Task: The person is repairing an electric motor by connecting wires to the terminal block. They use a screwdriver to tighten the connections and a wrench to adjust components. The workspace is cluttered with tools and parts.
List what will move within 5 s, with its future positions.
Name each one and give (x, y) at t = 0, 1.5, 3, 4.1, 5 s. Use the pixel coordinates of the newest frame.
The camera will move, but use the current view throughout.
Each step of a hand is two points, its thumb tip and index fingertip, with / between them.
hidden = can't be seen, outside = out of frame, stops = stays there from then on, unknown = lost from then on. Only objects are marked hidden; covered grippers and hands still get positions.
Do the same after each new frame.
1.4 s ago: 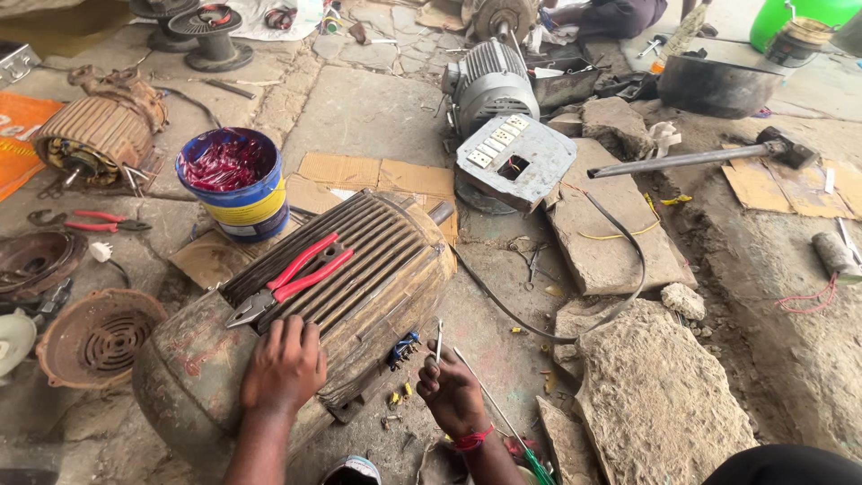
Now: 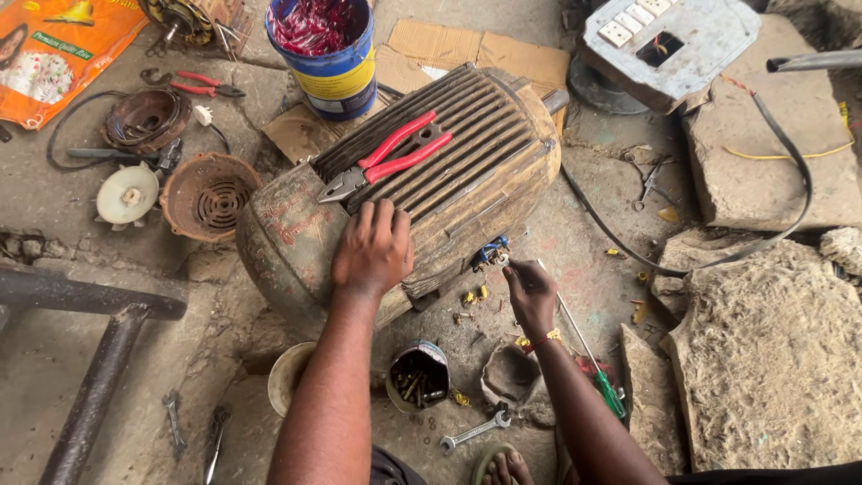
small silver open-end wrench: (520, 264) (513, 253) (511, 270) (489, 279) (497, 263)
left hand: (400, 233)/(391, 220) (401, 219)/(400, 208) stops
right hand: (505, 269)/(507, 261) (483, 249)/(493, 248) (496, 265)/(499, 262) (498, 259)/(494, 264) (492, 250)/(493, 253)

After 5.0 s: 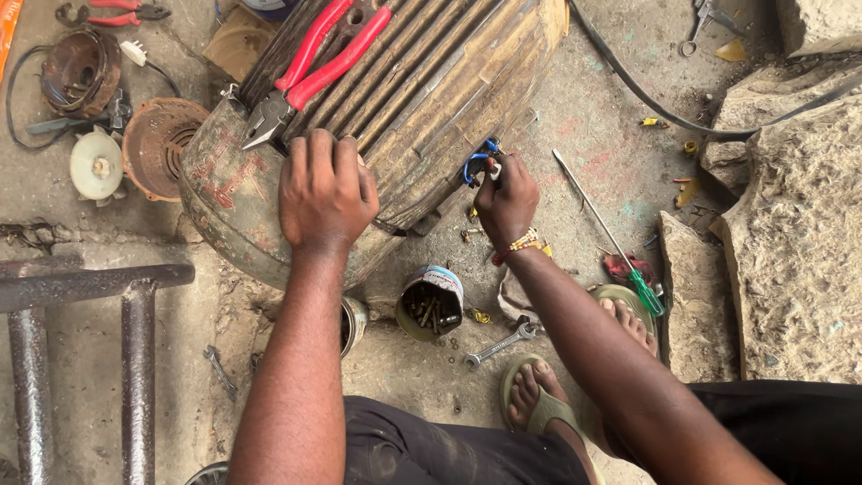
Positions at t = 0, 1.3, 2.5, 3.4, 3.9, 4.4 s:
small silver open-end wrench: (498, 178) (512, 182) (511, 188) (495, 200) (514, 179) (494, 192)
right hand: (489, 164)/(492, 168) (499, 175)/(501, 171) (502, 182)/(503, 183) (490, 188)/(492, 183) (499, 173)/(499, 170) (495, 167)/(496, 178)

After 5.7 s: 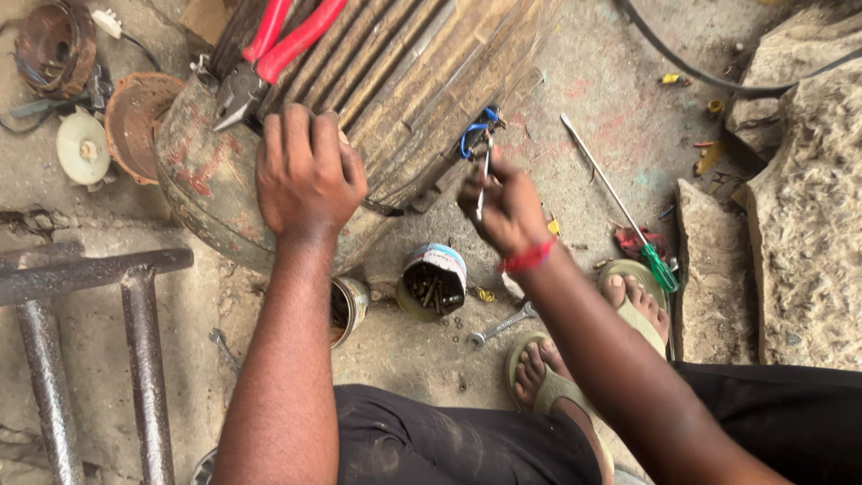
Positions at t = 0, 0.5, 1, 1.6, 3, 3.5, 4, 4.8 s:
small silver open-end wrench: (485, 178) (512, 149) (488, 184) (516, 151) (502, 184) (510, 154) (477, 183) (507, 156)
right hand: (494, 155)/(492, 162) (494, 144)/(497, 148) (493, 157)/(491, 158) (497, 144)/(501, 144) (498, 162)/(497, 167) (493, 147)/(496, 146) (486, 160)/(486, 165) (491, 145)/(493, 149)

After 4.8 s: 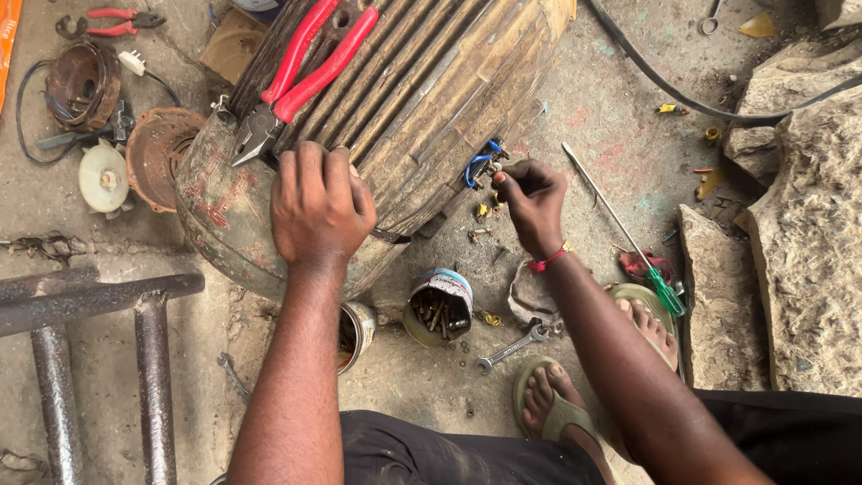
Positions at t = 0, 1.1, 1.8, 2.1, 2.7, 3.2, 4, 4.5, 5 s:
small silver open-end wrench: (512, 183) (523, 173) (491, 194) (483, 211) (509, 181) (492, 200) (511, 175) (498, 192) (483, 201)

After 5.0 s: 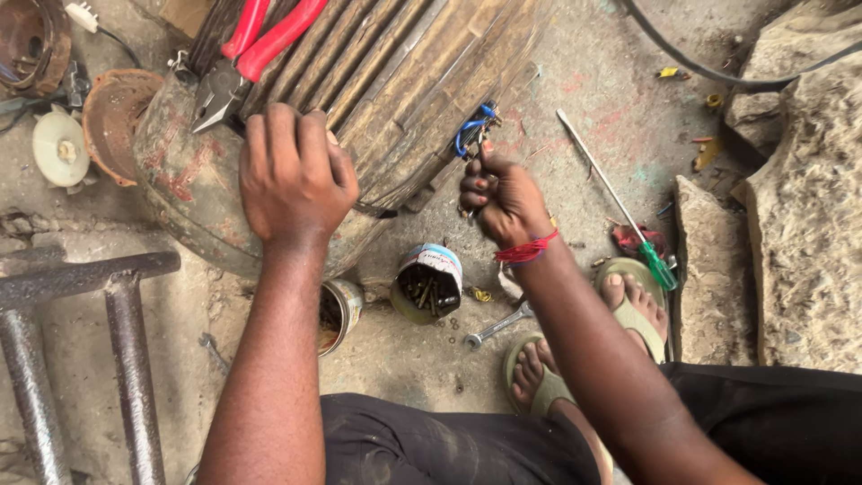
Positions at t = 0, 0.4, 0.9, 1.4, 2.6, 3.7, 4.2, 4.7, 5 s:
small silver open-end wrench: (478, 170) (490, 187) (506, 164) (496, 144) (536, 168) stops
long green-handled screwdriver: (617, 199) (617, 199) (617, 199) (617, 199) (606, 206) (605, 168) (604, 164) (588, 163) (585, 162)
left hand: (313, 133)/(310, 120) (313, 134)/(307, 122) (309, 136)/(307, 124) (314, 133)/(309, 120) (309, 129)/(302, 124) (536, 145)/(548, 141) (530, 140)/(542, 141) (528, 135)/(541, 145) (527, 132)/(538, 146)
right hand: (485, 156)/(488, 160) (487, 168)/(485, 173) (488, 159)/(498, 148) (446, 152)/(493, 96) (612, 217)/(624, 223) (661, 246)/(654, 217) (644, 240)/(655, 216) (642, 239)/(645, 234) (636, 230)/(636, 223)

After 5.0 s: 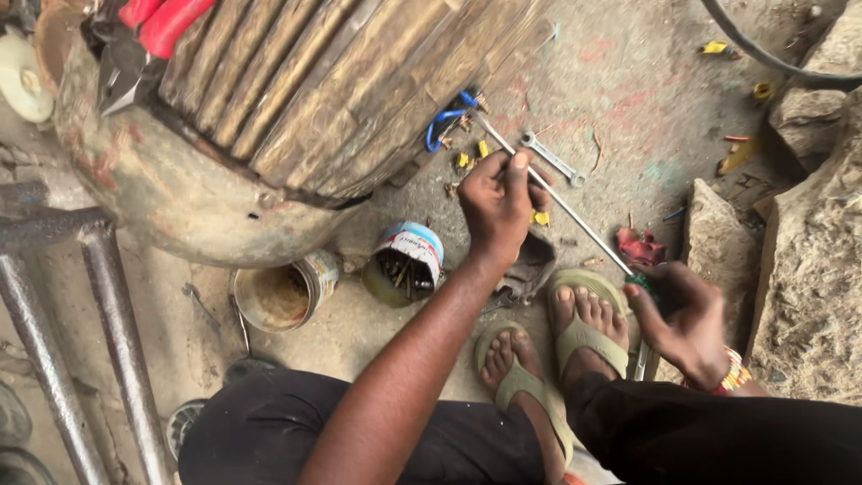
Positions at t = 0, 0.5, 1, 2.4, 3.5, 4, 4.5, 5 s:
long green-handled screwdriver: (575, 217) (548, 202) (534, 198) (547, 187) (611, 107) (551, 124) (586, 144) (586, 144)
left hand: (525, 149)/(537, 166) (475, 141)/(505, 138) (466, 138)/(491, 135) (465, 133)/(498, 144) (433, 139)/(438, 127) (396, 128)/(395, 124) (321, 90)/(302, 65) (452, 170)/(441, 83)
right hand: (632, 281)/(635, 271) (627, 281)/(633, 263) (615, 277)/(618, 272) (630, 265)/(631, 256) (648, 183)/(653, 165) (593, 203)/(606, 171) (542, 177)/(549, 166) (567, 173)/(575, 158)

